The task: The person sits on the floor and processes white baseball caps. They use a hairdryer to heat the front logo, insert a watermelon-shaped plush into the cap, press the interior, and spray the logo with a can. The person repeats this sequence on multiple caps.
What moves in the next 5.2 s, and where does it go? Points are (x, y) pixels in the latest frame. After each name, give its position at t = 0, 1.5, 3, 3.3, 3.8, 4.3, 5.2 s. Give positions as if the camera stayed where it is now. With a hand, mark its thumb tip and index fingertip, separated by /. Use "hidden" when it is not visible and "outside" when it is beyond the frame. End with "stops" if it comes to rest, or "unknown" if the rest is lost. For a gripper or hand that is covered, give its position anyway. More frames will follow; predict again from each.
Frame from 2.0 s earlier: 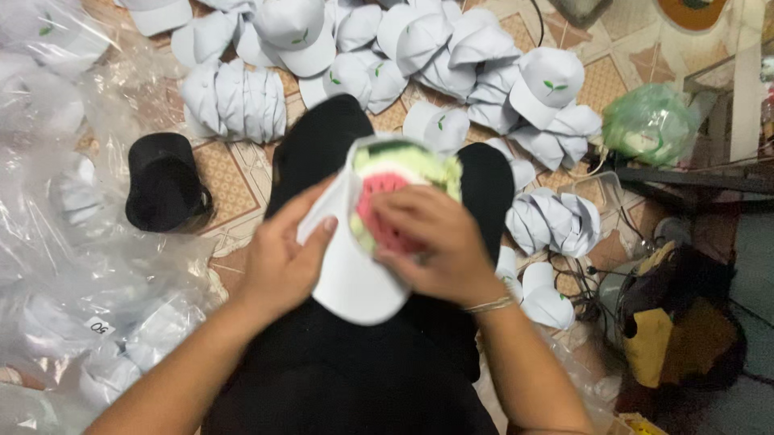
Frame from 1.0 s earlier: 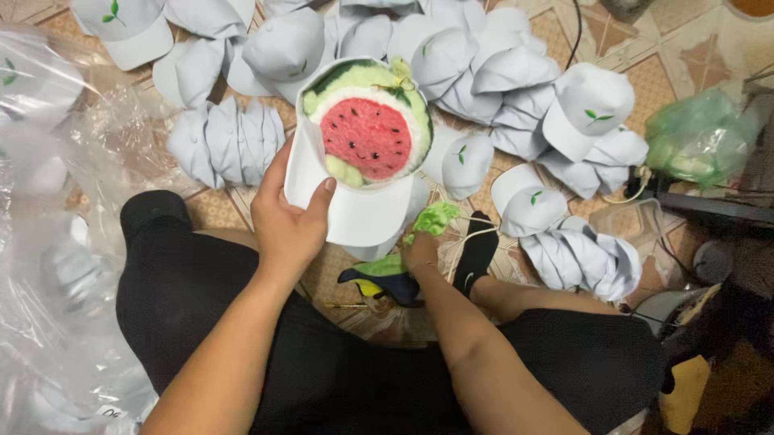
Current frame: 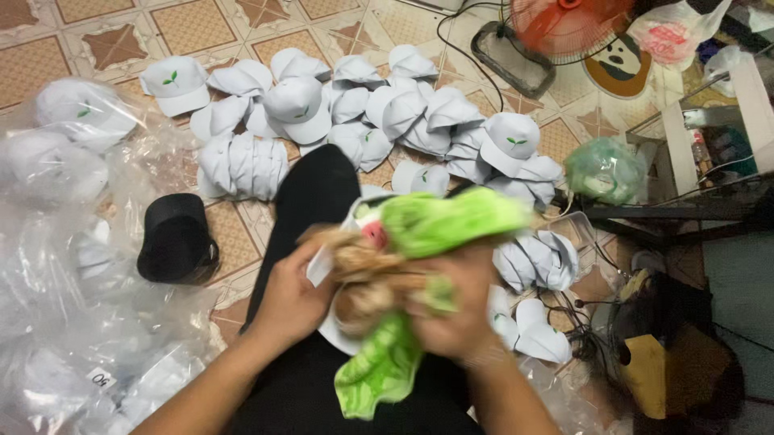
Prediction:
white baseball cap with green sprout logo: (345, 260) (333, 256) (331, 269) (330, 283) (333, 293) (325, 302) (375, 272)
watermelon plush toy: (373, 230) hidden (390, 248) (395, 253) (401, 258) (391, 272) (382, 273)
green and brown cloth bundle: (405, 272) (381, 278) (361, 293) (357, 292) (358, 281) (342, 285) (359, 278)
left hand: (338, 278)/(336, 246) (318, 297)/(327, 252) (347, 330)/(348, 312) (334, 321)/(340, 328) (320, 330)/(328, 339) (322, 344)/(329, 344) (398, 357)/(376, 312)
right hand: (411, 301)/(411, 275) (338, 296)/(345, 295) (378, 314)/(388, 277) (354, 312)/(346, 287) (359, 310)/(348, 283) (350, 323)/(336, 320) (400, 327)/(396, 323)

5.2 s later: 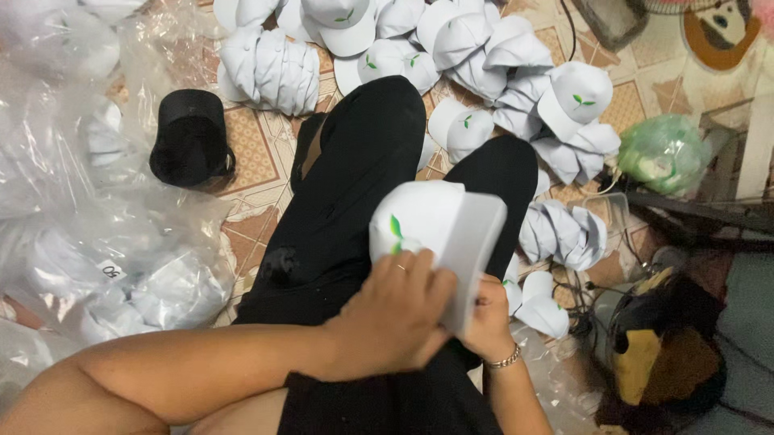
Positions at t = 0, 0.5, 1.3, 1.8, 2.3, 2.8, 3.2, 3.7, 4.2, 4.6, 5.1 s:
white baseball cap with green sprout logo: (433, 236) (380, 221) (385, 224) (380, 225) (418, 258) (419, 267) (419, 280) (449, 192) (451, 86) (418, 11) (425, 18)
left hand: (452, 338)/(439, 287) (363, 294)/(359, 296) (364, 269)/(362, 264) (362, 268)/(368, 229) (383, 314)/(424, 265) (392, 246)/(374, 179) (395, 245)/(383, 186) (405, 313)/(426, 236) (426, 162)/(436, 151) (412, 70)/(418, 59) (414, 74)/(419, 67)
right hand: (442, 295)/(438, 291) (358, 266)/(363, 260) (385, 276)/(390, 274) (372, 283)/(368, 264) (392, 305)/(405, 278) (418, 283)/(467, 226) (425, 275)/(463, 231) (503, 196)/(552, 185) (477, 133)/(552, 98) (442, 187)/(451, 187) (402, 253)/(418, 236)

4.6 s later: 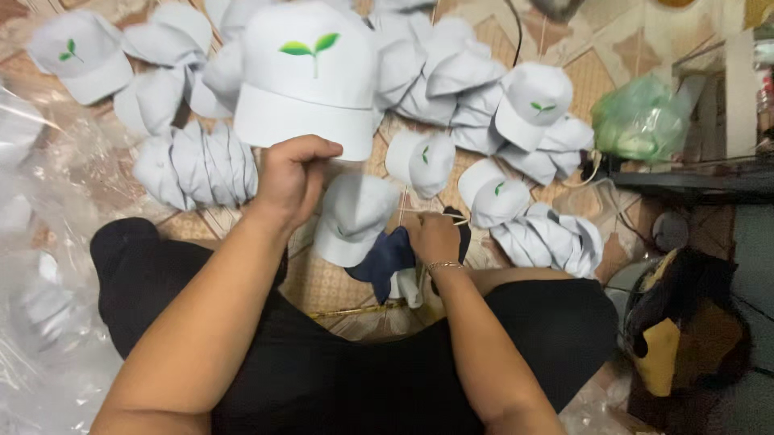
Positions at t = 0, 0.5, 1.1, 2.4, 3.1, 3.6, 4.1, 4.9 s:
white baseball cap with green sprout logo: (307, 79) (321, 79) (327, 47) (329, 54) (339, 58) (345, 59) stops
white hairdryer-style handheld steamer: (406, 285) (392, 271) (441, 237) (458, 129) (461, 143) (479, 139) (464, 147) (477, 144)
left hand: (325, 152)/(329, 135) (330, 151)/(333, 140) (323, 122)/(325, 126) (357, 160)/(359, 132) (361, 162)/(372, 145) (360, 167)/(375, 142) (355, 167)/(369, 133) (343, 166)/(357, 128)
right hand: (408, 228)/(419, 222) (388, 289)/(401, 263) (457, 254)/(452, 259) (417, 172)/(428, 161) (421, 182)/(436, 167) (428, 178)/(435, 167) (422, 182)/(429, 185) (432, 187)/(440, 173)

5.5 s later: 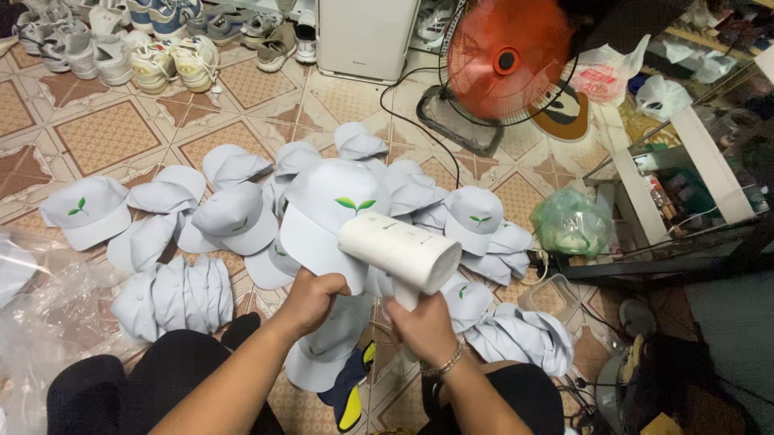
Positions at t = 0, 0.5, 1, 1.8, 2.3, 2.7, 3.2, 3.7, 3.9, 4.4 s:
white baseball cap with green sprout logo: (333, 220) (333, 221) (331, 226) (337, 239) (342, 239) (339, 239) (335, 235) (334, 229) (331, 225) (317, 219)
white hairdryer-style handheld steamer: (402, 256) (433, 238) (429, 241) (445, 230) (458, 226) (438, 250) (420, 260) (429, 248) (417, 254) (415, 256)
left hand: (344, 284)/(351, 282) (340, 288)/(346, 287) (331, 291)/(334, 285) (324, 303)/(336, 289) (320, 308)/(333, 296) (319, 306)/(337, 292) (328, 301)/(340, 290) (337, 297)/(345, 290) (337, 296)/(343, 297) (322, 293)/(330, 255)
right hand: (392, 293)/(403, 264) (412, 283)/(419, 278) (426, 277)/(439, 243) (445, 277)/(450, 249) (455, 276)/(458, 249) (445, 297)/(445, 267) (419, 302)/(419, 268) (414, 294)/(417, 278) (405, 298)/(414, 269) (394, 299)/(397, 286)

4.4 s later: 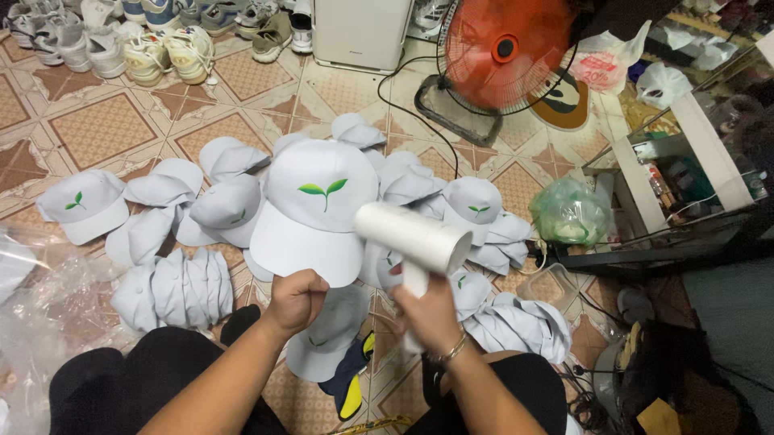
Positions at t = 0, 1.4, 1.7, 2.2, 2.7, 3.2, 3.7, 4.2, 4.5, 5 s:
white baseball cap with green sprout logo: (314, 209) (348, 225) (344, 228) (344, 232) (334, 228) (336, 226) (335, 225) (351, 233) (352, 241) (344, 230)
watermelon plush toy: hidden (300, 209) (306, 215) (302, 222) (295, 223) (296, 221) (297, 220) (301, 220) (297, 224) (293, 231)
white hairdryer-style handheld steamer: (414, 247) (474, 226) (425, 238) (434, 225) (405, 252) (426, 228) (410, 249) (466, 232) (463, 237) (444, 241)
left hand: (320, 284)/(328, 246) (340, 267)/(345, 222) (356, 278)/(352, 221) (357, 284)/(354, 230) (354, 284)/(351, 225) (353, 284)/(349, 224) (354, 283)/(353, 228) (351, 258)/(350, 231) (349, 240)/(355, 235) (353, 249)/(352, 225)
right hand: (392, 290)/(396, 277) (462, 240)/(457, 236) (417, 266)/(419, 258) (419, 252)/(423, 250) (404, 274)/(409, 256) (410, 262)/(416, 263) (405, 276)/(408, 267) (463, 246)/(440, 244) (455, 255)/(437, 249) (430, 270)/(433, 259)

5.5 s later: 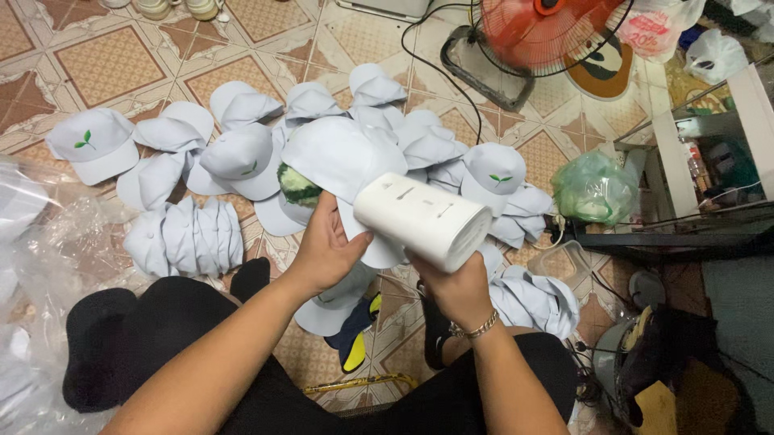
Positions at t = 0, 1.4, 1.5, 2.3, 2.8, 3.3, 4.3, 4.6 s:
white baseball cap with green sprout logo: (345, 179) (354, 184) (351, 183) (355, 186) (354, 196) stops
watermelon plush toy: (298, 185) (299, 161) (297, 160) (298, 163) (298, 168) stops
white hairdryer-style handheld steamer: (423, 224) (476, 189) (463, 200) (475, 191) (471, 207) (461, 226) (473, 202) (479, 199)
left hand: (371, 235)/(360, 183) (346, 237)/(353, 215) (346, 236)/(352, 216) (346, 241)/(354, 221) (344, 242)/(351, 219) stops
right hand: (412, 251)/(416, 235) (469, 233)/(470, 219) (466, 243)/(470, 221) (467, 232)/(472, 224) (472, 248)/(474, 232) (467, 265)/(467, 230) (469, 244)/(474, 231) (479, 241)/(485, 220)

